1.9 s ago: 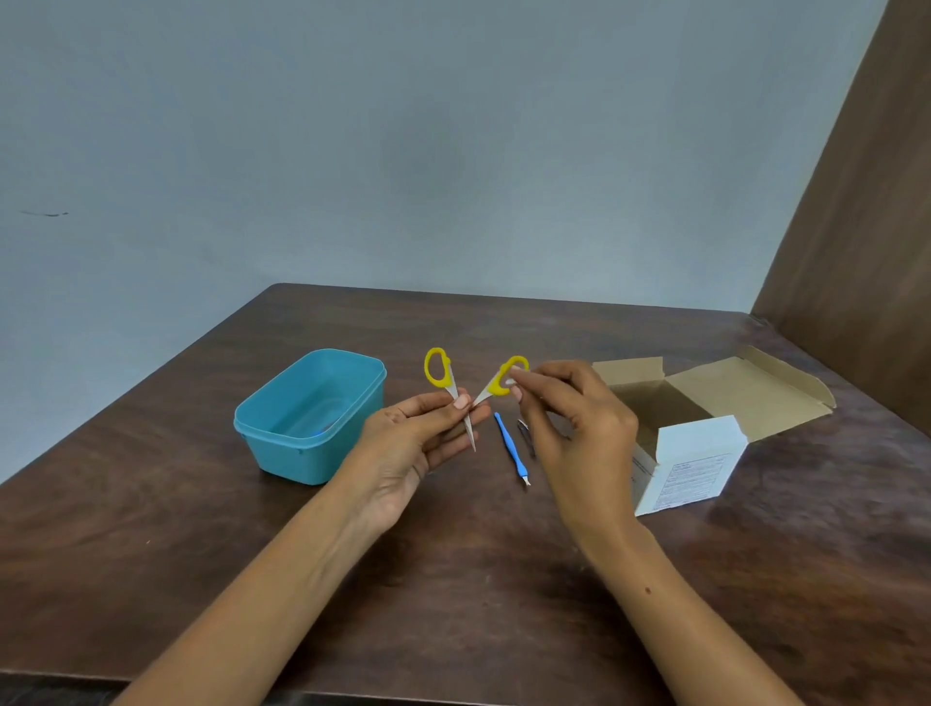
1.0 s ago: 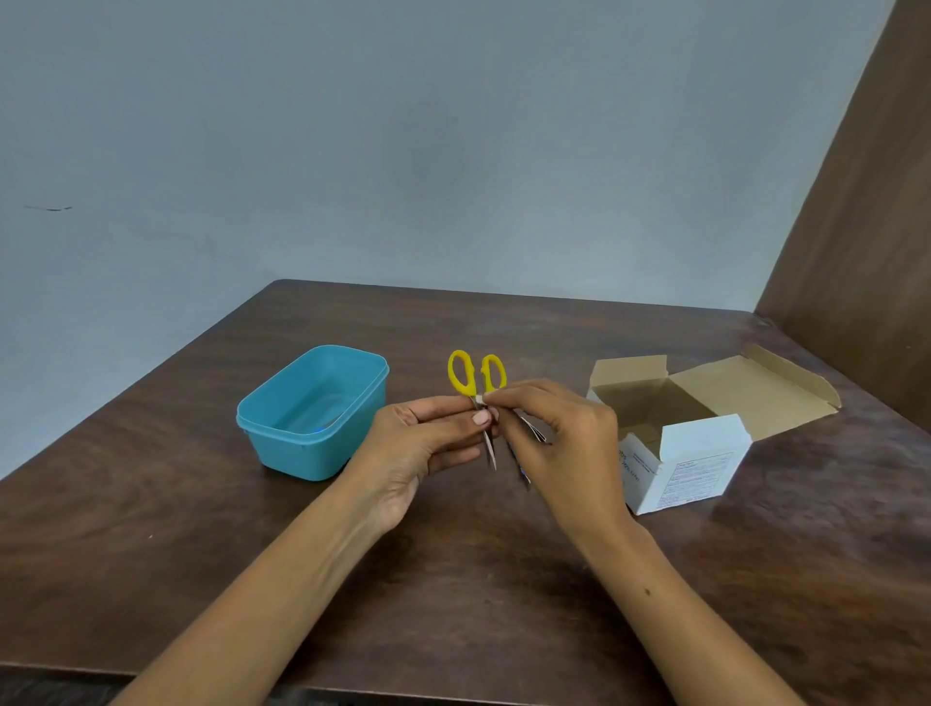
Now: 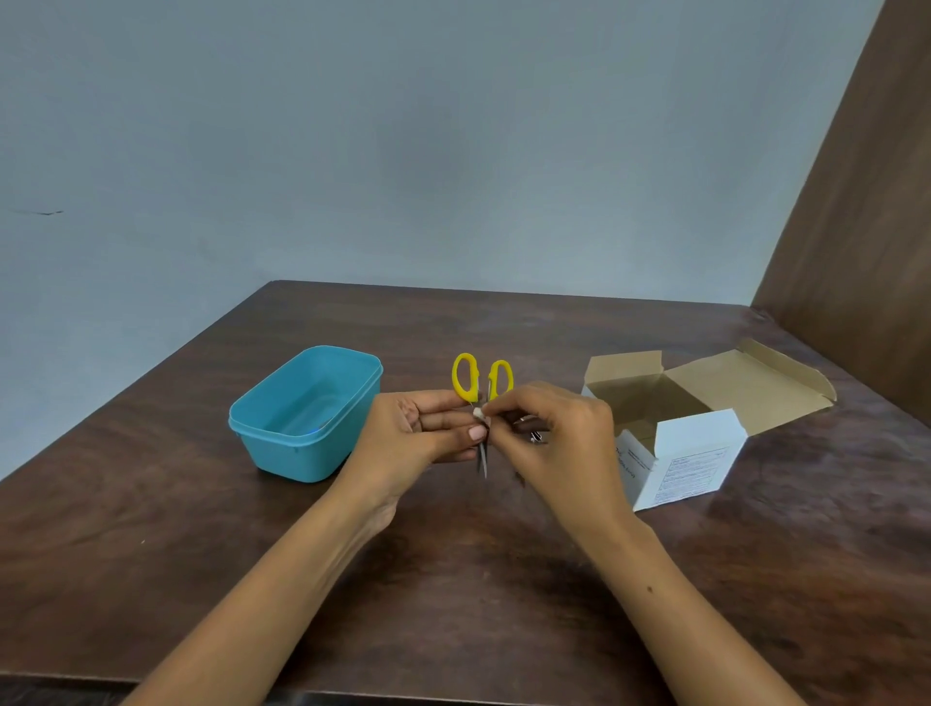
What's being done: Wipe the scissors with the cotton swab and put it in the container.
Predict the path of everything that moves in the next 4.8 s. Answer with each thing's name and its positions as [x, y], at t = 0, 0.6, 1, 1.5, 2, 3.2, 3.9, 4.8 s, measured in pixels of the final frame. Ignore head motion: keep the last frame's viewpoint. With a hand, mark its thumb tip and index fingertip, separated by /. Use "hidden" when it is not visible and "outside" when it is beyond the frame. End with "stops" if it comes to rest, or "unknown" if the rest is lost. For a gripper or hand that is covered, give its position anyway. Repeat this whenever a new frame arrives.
yellow-handled scissors: [482, 405] [466, 397] [464, 396] [461, 395] [456, 391] [455, 367] [488, 392] [487, 412]
white cotton swab: [479, 413] [465, 407] [464, 425] [460, 437] [456, 466] [489, 417] [488, 404] [482, 424]
left hand: [485, 434]/[491, 400] [466, 408]/[470, 396] [463, 406]/[463, 399] [462, 405]/[458, 397] [458, 401]/[451, 389] [459, 383]/[459, 367] [481, 413]/[481, 389] [499, 457]/[503, 419]
right hand: [491, 413]/[487, 409] [483, 414]/[470, 404] [481, 432]/[470, 425] [476, 443]/[464, 439] [471, 468]/[462, 466] [499, 416]/[494, 408] [496, 404]/[495, 390] [496, 423]/[489, 415]

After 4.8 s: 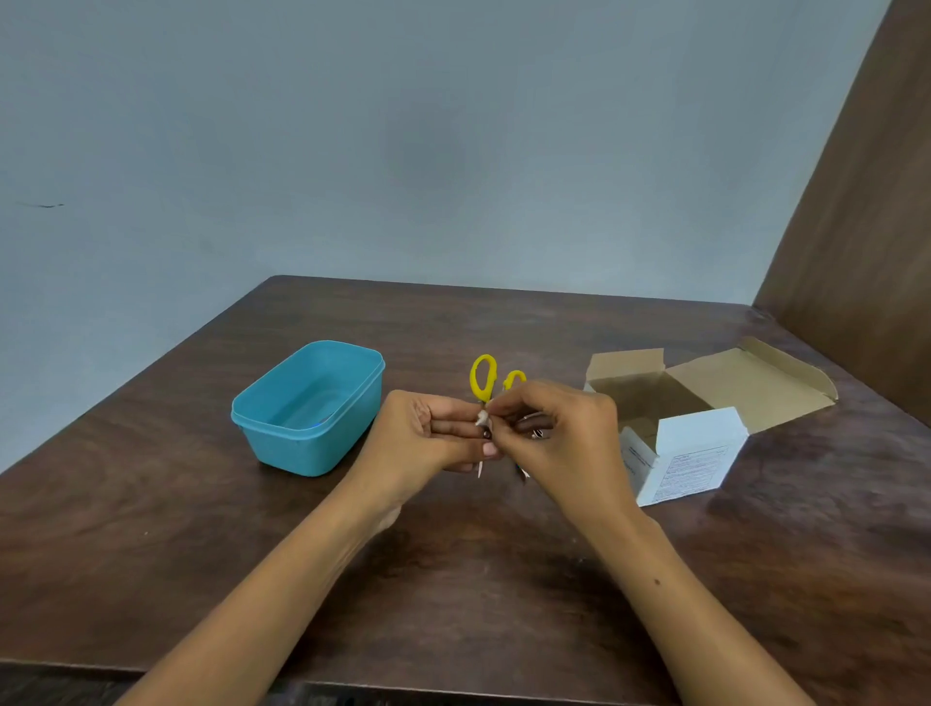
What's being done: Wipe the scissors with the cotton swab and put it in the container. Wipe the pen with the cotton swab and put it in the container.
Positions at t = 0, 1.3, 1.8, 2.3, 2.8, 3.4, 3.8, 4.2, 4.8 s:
yellow-handled scissors: [489, 408] [488, 404] [492, 401] [431, 362] [333, 366] [326, 413] stops
white cotton swab: [483, 419] [521, 390] [520, 388] [476, 412] [468, 419] [472, 418] [508, 400] [527, 394] [522, 398]
blue pen-like tool: [518, 466] [518, 466] [518, 466] [518, 466] [518, 466] [518, 466] [518, 466] [518, 466] [485, 430]
left hand: [500, 452]/[504, 415] [494, 437]/[483, 364] [489, 437]/[485, 364] [425, 397]/[422, 323] [324, 393]/[323, 348] [331, 363]/[336, 343] [451, 366]/[469, 348] [490, 435]/[527, 413] [466, 436]/[483, 433]
right hand: [497, 419]/[491, 411] [524, 386]/[529, 364] [527, 387]/[534, 374] [476, 407]/[489, 414] [470, 416]/[482, 420] [475, 417]/[485, 418] [511, 390]/[521, 401] [539, 395]/[529, 387] [515, 405]/[523, 394]

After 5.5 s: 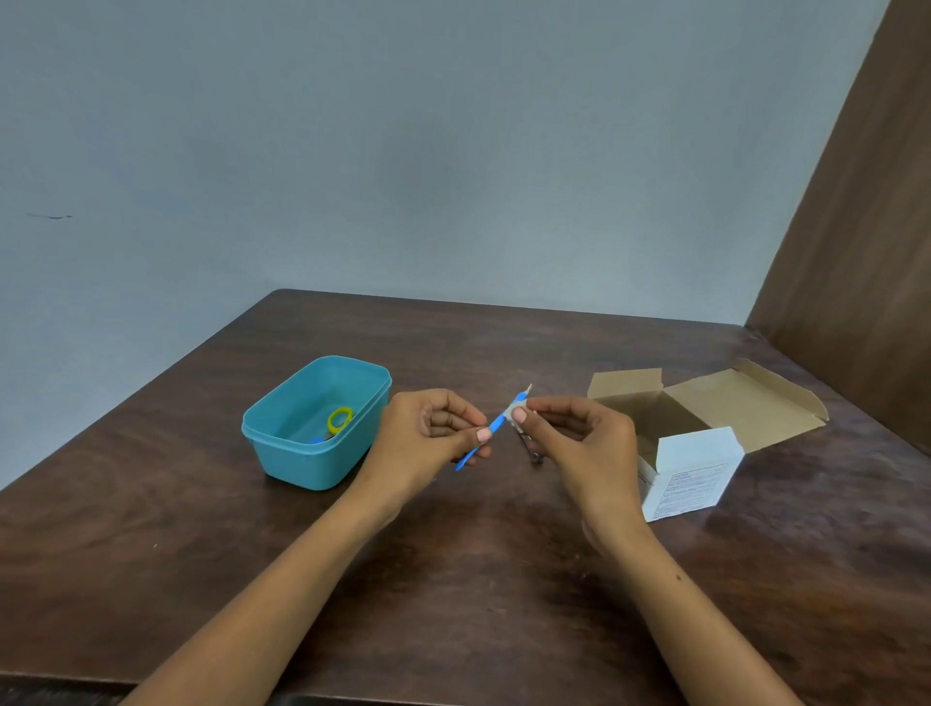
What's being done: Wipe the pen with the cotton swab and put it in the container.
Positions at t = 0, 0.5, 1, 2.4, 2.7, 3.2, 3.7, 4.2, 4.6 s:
white cotton swab: [515, 413] [519, 417] [531, 415] [487, 432] [491, 429] [502, 409] [509, 404] [517, 403] [525, 398]
blue pen-like tool: [493, 426] [507, 425] [511, 408] hidden [505, 428] [519, 431] [518, 402] [518, 419] [522, 419]
left hand: [488, 435]/[485, 424] [497, 440]/[499, 424] [481, 440]/[484, 424] [479, 430]/[467, 418] [475, 425]/[459, 413] [509, 447]/[495, 447] [495, 441]/[498, 447] [485, 449]/[494, 461] [481, 442]/[491, 470]
right hand: [515, 411]/[526, 400] [517, 410]/[530, 402] [523, 409]/[541, 401] [491, 432]/[491, 424] [499, 431]/[503, 424] [497, 409]/[486, 411] [505, 408]/[499, 402] [513, 403]/[509, 401] [520, 400]/[515, 399]

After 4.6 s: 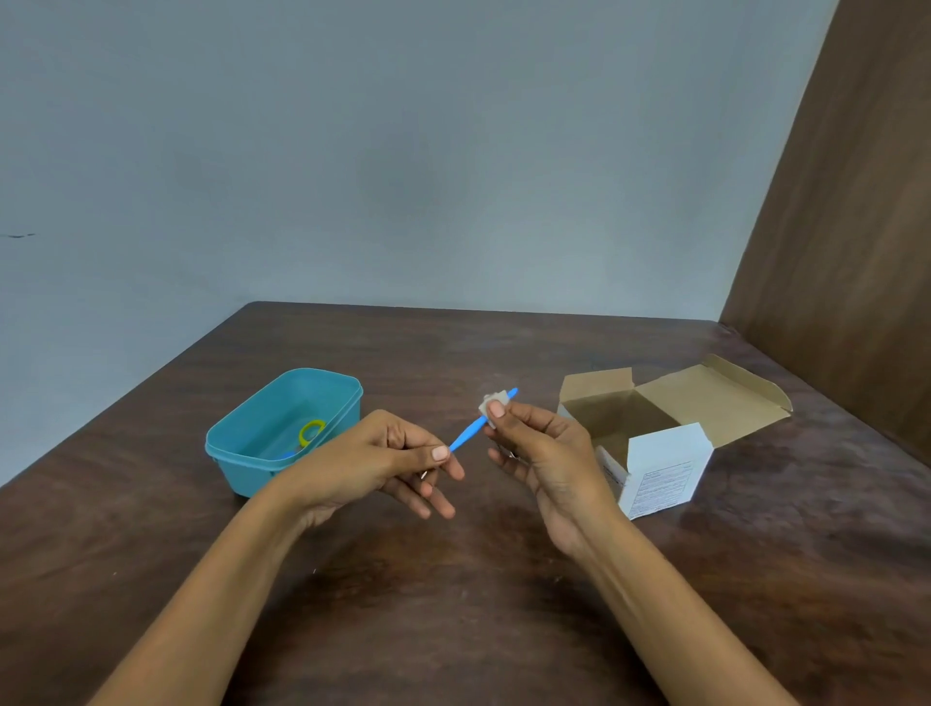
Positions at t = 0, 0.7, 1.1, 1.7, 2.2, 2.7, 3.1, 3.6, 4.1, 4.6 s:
white cotton swab: [493, 403] [511, 390] [488, 406] [519, 383] [464, 415] [495, 391] [465, 411] [501, 392] [490, 399] [483, 400]
blue pen-like tool: [473, 428] [482, 413] [485, 408] [471, 404] [493, 401] [484, 401] [493, 395] [490, 400] [512, 392] [502, 391]
left hand: [451, 449]/[462, 478] [451, 433]/[451, 448] [450, 423]/[450, 438] [434, 418]/[438, 430] [450, 415]/[461, 427] [448, 414]/[455, 434] [454, 414]/[460, 433] [449, 416]/[451, 429] [450, 415]/[452, 419] [453, 414]/[456, 420]
right hand: [488, 406]/[484, 404] [506, 394]/[504, 389] [483, 406]/[479, 403] [527, 378]/[518, 379] [464, 417]/[456, 411] [496, 395]/[487, 383] [467, 414]/[458, 403] [500, 396]/[493, 388] [488, 400]/[482, 393] [485, 400]/[478, 392]

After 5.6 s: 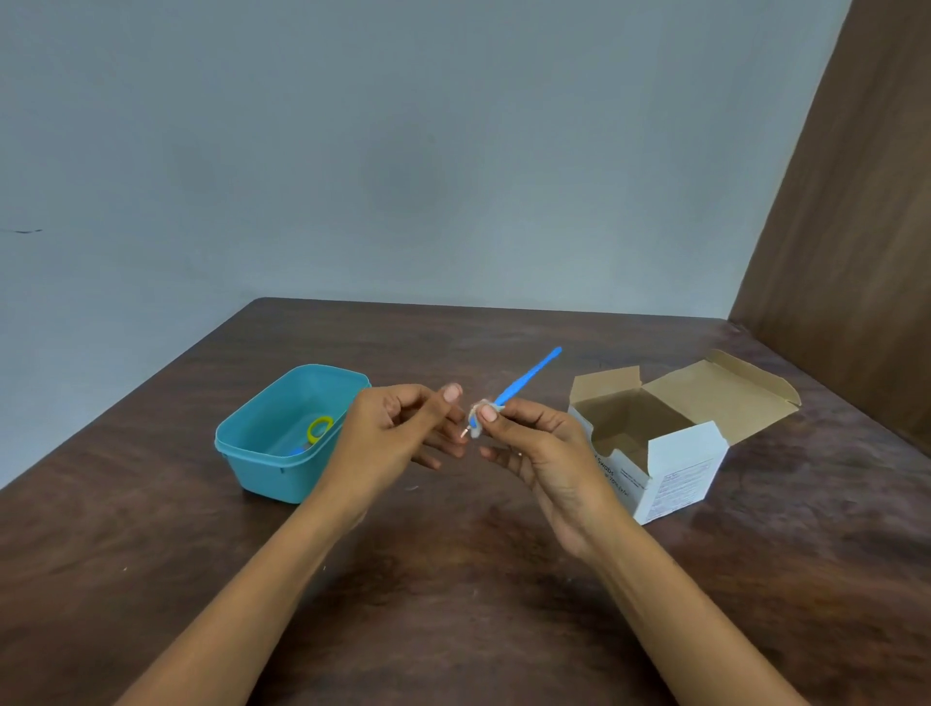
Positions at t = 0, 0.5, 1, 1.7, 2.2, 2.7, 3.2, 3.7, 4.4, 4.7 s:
white cotton swab: [479, 416] [455, 461] [457, 471] [466, 464] [465, 454] [474, 443] [477, 444] [456, 448] [473, 452] [460, 447]
blue pen-like tool: [512, 390] [462, 438] [445, 413] [445, 405] [438, 396] [418, 380] [422, 384] [422, 382] [428, 384] [433, 390]
left hand: [454, 390]/[465, 415] [470, 416]/[475, 424] [445, 390]/[454, 396] [456, 403]/[454, 393] [453, 400]/[446, 395] [431, 382]/[429, 375] [435, 384]/[435, 377] [436, 384]/[437, 378] [442, 386]/[440, 381] [448, 393]/[442, 386]
right hand: [478, 411]/[465, 411] [450, 451]/[444, 451] [447, 472]/[447, 469] [459, 456]/[454, 456] [459, 449]/[455, 449] [467, 439]/[465, 440] [478, 433]/[477, 424] [468, 439]/[467, 434] [484, 445]/[473, 439] [475, 450]/[471, 426]

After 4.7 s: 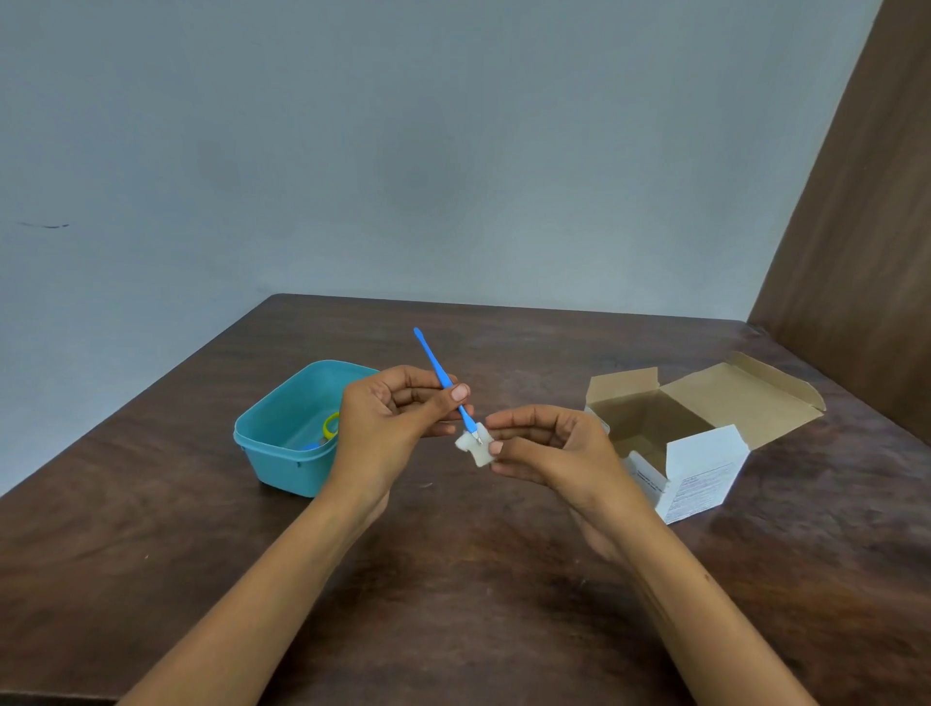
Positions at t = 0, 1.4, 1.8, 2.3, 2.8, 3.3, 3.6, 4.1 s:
white cotton swab: [476, 445] [481, 439] [482, 448] [481, 452] [484, 445] [486, 448] [489, 449] [504, 430]
right hand: [490, 448]/[487, 425] [489, 440]/[496, 423] [486, 442]/[505, 429] [481, 447]/[523, 440] [494, 436]/[518, 448] [489, 443]/[527, 450] [490, 442]/[534, 449] [499, 428]/[525, 429]

